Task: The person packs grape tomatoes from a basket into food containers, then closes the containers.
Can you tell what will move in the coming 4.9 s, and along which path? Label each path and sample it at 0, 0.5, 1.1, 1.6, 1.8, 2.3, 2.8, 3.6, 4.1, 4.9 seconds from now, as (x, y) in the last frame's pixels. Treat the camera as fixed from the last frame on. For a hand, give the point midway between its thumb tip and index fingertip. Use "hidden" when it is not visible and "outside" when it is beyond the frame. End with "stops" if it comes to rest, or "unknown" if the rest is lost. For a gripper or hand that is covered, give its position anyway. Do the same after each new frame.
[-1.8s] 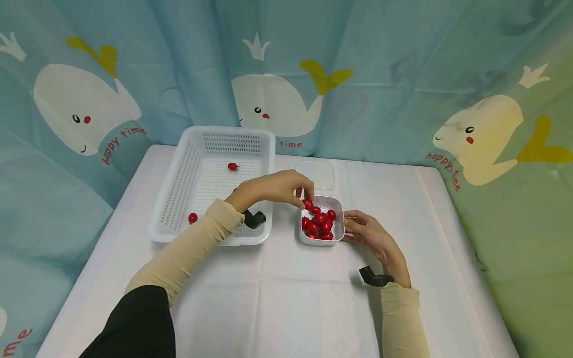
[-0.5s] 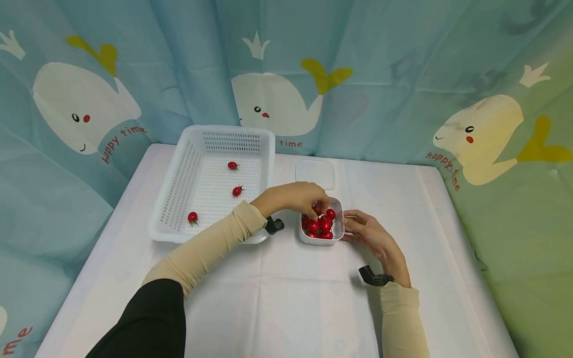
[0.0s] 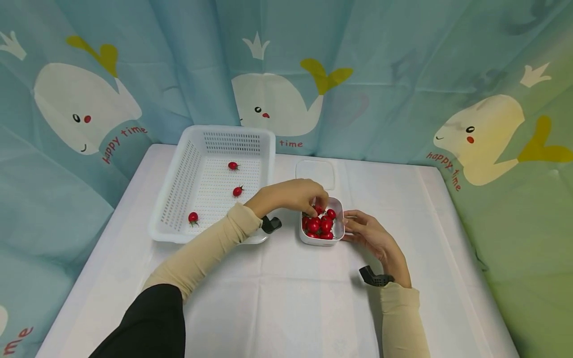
red grape tomato: (233, 165) (233, 165) (233, 165) (233, 165) (233, 165) (233, 165) (232, 166) (232, 166) (236, 161) (258, 154)
left hand: (318, 215) (315, 198) (278, 149) (249, 143) (243, 145) (233, 153) (230, 164) (231, 166) (234, 161) (258, 155)

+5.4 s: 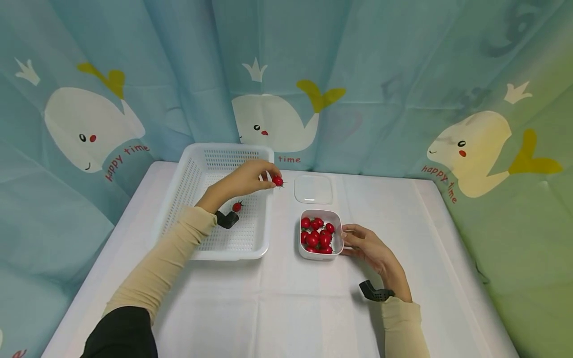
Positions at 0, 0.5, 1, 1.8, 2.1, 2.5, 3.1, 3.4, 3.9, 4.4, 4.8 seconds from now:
red grape tomato: (278, 181) (293, 196) (311, 213) (319, 227) stops
left hand: (276, 183) (293, 198) (310, 215) (317, 230) (316, 233) (316, 234) (316, 230) (317, 224) (308, 210) (280, 189) (256, 186)

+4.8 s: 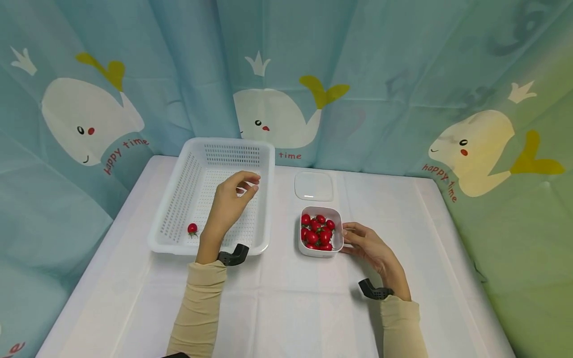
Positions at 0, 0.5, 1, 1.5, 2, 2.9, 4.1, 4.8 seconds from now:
red grape tomato: (192, 229) (192, 229) (192, 229) (192, 229) (192, 229) hidden (219, 226) (245, 218)
left hand: (257, 183) (242, 192) (220, 203) (207, 214) (201, 225) (196, 228) (218, 232) (245, 226)

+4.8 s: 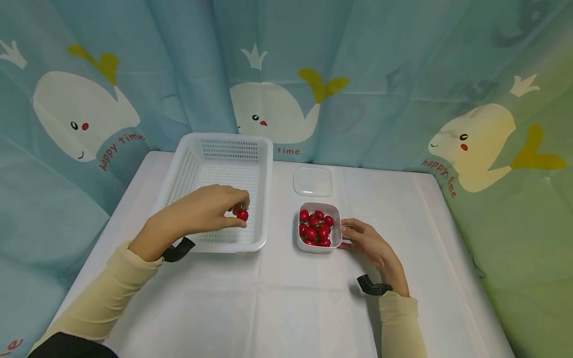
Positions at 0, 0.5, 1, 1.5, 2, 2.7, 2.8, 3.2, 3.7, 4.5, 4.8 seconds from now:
red grape tomato: (243, 215) (263, 207) (287, 208) (313, 212) (323, 216) (323, 220) stops
left hand: (243, 223) (263, 214) (287, 213) (312, 216) (324, 219) (326, 222) (326, 222) (324, 223) (325, 220) (314, 191) (300, 184)

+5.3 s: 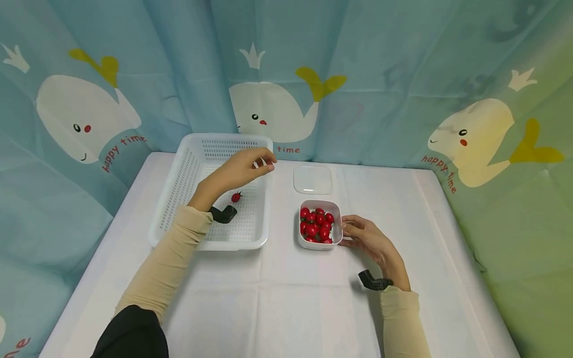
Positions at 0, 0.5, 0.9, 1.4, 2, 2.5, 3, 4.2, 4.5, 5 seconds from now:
red grape tomato: (235, 197) (235, 197) (235, 197) (236, 197) (236, 196) (238, 196) (247, 188) (311, 203) (322, 216) (318, 217)
left hand: (274, 167) (248, 178) (237, 191) (232, 200) (233, 201) (237, 200) (246, 193) (312, 207) (324, 219) (319, 219)

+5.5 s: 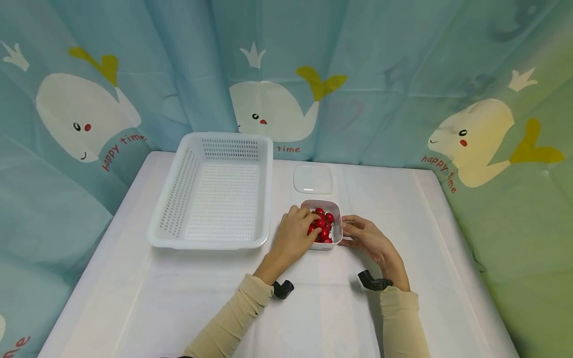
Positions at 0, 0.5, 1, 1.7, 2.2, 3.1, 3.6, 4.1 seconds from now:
left hand: (319, 224) (320, 223) (311, 209) (296, 189) (293, 182) (293, 184) stops
right hand: (340, 224) (340, 224) (341, 221) (343, 195) (340, 183) stops

